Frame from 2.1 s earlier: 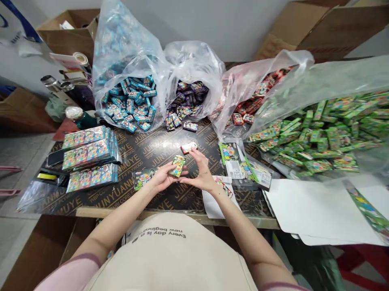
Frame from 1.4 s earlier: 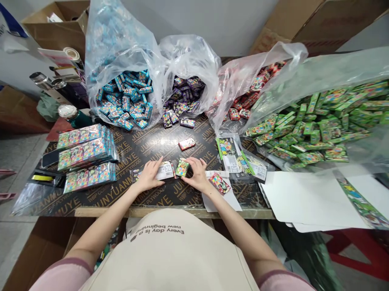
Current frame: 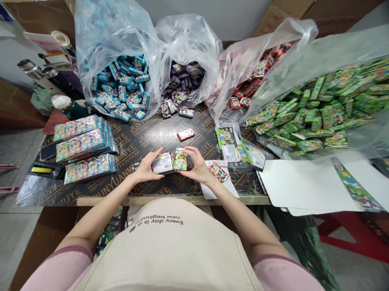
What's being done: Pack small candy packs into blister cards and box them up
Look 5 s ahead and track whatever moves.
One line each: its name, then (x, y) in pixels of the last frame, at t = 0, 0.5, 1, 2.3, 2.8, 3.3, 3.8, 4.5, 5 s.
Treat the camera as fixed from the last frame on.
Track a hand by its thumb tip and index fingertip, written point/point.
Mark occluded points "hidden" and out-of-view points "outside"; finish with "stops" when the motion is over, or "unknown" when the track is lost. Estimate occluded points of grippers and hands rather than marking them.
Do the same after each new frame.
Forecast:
printed card in clear sleeve: (155, 165) (154, 164) (156, 164) (174, 173) (176, 176) (179, 176) (178, 176) (175, 178) (169, 172)
left hand: (163, 175)/(162, 148) (162, 174)/(157, 145) (165, 175)/(161, 144) (170, 152)/(168, 152) (176, 157)/(174, 158) (177, 158)/(182, 158) (178, 158)/(177, 160) (178, 158)/(174, 159) (168, 158)/(169, 152)
right hand: (178, 170)/(180, 151) (178, 174)/(179, 152) (179, 177)/(176, 156) (182, 150)/(180, 151) (182, 153)/(182, 156) (226, 158)/(225, 158) (228, 158)/(227, 160) (173, 156)/(180, 156) (200, 155)/(200, 153)

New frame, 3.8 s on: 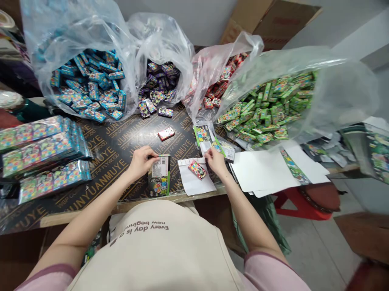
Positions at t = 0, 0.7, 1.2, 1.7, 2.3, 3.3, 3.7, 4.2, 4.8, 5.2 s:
printed card in clear sleeve: (159, 175) (156, 177) (151, 172) (139, 169) (153, 178) (152, 182) (150, 182) (118, 170) (49, 180) (45, 180)
left hand: (159, 157)/(158, 159) (159, 158)/(155, 159) (149, 159)/(150, 152) (153, 182)/(156, 172) (154, 162)/(153, 160) (153, 166)/(152, 169) (156, 167)/(151, 169) (120, 177)/(120, 169) (78, 181)/(72, 172) (114, 167)/(112, 158)
right hand: (205, 154)/(204, 155) (153, 156)/(160, 155) (180, 152)/(180, 150) (184, 161)/(182, 162) (159, 158)/(163, 153) (153, 165)/(159, 165) (152, 164)/(159, 162) (171, 144)/(171, 142) (182, 147)/(186, 141) (202, 145)/(213, 134)

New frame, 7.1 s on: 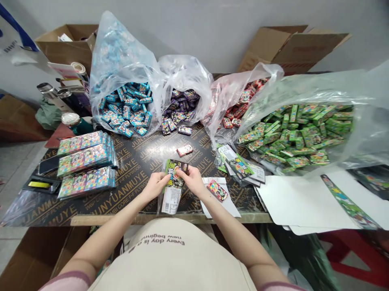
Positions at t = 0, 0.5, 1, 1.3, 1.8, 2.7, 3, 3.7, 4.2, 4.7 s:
printed card in clear sleeve: (173, 186) (172, 179) (174, 190) (173, 193) (173, 195) (157, 187) (158, 185) (150, 188) (147, 181) (150, 181)
blue candy pack: hidden hidden hidden hidden hidden hidden hidden (167, 163) (173, 176) (173, 175)
left hand: (173, 176)/(167, 185) (171, 185)/(171, 180) (167, 168)/(170, 171) (168, 173)/(168, 171) (172, 175)/(172, 175) (137, 182)/(135, 179) (168, 201)/(172, 178) (163, 199)/(172, 178) (159, 188)/(161, 161) (162, 188)/(158, 158)
right hand: (175, 171)/(176, 172) (176, 181)/(177, 173) (186, 169)/(177, 172) (182, 172)/(179, 170) (179, 173)/(179, 174) (138, 140)/(139, 125) (135, 136)/(135, 124) (172, 170)/(168, 151) (178, 184)/(171, 166) (177, 185)/(169, 167)

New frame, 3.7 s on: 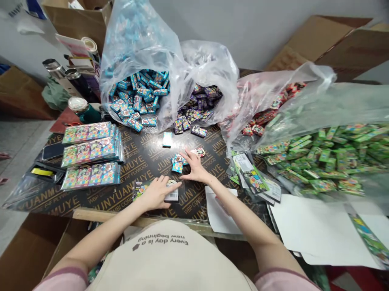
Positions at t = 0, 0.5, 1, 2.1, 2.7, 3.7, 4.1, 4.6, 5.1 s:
printed card in clear sleeve: (156, 191) (154, 184) (158, 185) (161, 188) (160, 188) (163, 189) (157, 190) (161, 190) (168, 190)
red candy pack: (198, 153) (198, 153) (198, 153) (198, 153) (198, 153) (196, 154) (186, 180) (194, 183) (189, 190)
purple candy pack: (199, 131) (199, 131) (199, 131) (184, 154) (192, 180) hidden hidden hidden hidden
blue candy pack: (177, 166) (183, 183) (184, 183) hidden hidden hidden hidden hidden hidden
left hand: (169, 204)/(180, 183) (166, 192)/(172, 165) (170, 193)/(169, 162) (179, 167)/(177, 164) (171, 201)/(177, 174) (170, 199)/(176, 172) (184, 175)/(186, 177) (173, 201)/(176, 174) (172, 197)/(175, 170)
right hand: (181, 174)/(179, 153) (188, 192)/(182, 172) (186, 193)/(181, 173) (194, 152)/(187, 157) (190, 191)/(194, 173) (192, 156)/(203, 145) (184, 194)/(192, 163) (190, 193)/(194, 174) (185, 200)/(191, 174)

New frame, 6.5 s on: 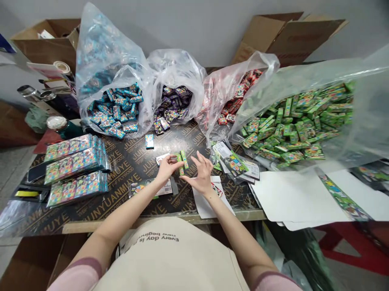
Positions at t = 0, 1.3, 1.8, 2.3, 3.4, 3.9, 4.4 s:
printed card in clear sleeve: (152, 189) (168, 192) (166, 193) (166, 195) stops
green candy pack: (180, 164) (170, 169) hidden hidden hidden hidden hidden
left hand: (185, 163)/(179, 159) (162, 176)/(162, 171) (160, 172)/(160, 170) (164, 173)/(163, 171) (165, 177)/(170, 178) (165, 179)/(164, 180) (168, 179)/(165, 181)
right hand: (183, 175)/(189, 159) (178, 165)/(182, 159) (173, 172)/(177, 163) (174, 171)/(174, 170) (199, 180)/(198, 182) (178, 171)/(181, 172) (166, 175)/(169, 176)

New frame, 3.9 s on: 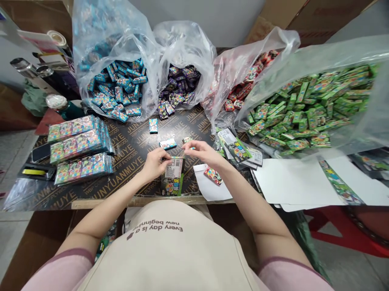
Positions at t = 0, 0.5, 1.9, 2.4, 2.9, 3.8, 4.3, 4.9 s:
printed card in clear sleeve: (173, 176) (171, 176) (169, 172) (166, 178) (164, 178) (163, 178) (99, 164) (78, 170)
left hand: (172, 161)/(171, 162) (175, 161)/(171, 162) (170, 160)/(168, 153) (171, 165)/(173, 162) (162, 164)/(166, 165) (166, 164)/(161, 159) (102, 173)/(107, 161) (122, 164)/(117, 152)
right hand: (185, 152)/(188, 153) (172, 156)/(175, 158) (187, 156)/(189, 153) (178, 162)/(178, 162) (175, 150)/(178, 153) (162, 160)/(165, 150) (183, 151)/(184, 152) (225, 151)/(235, 151)

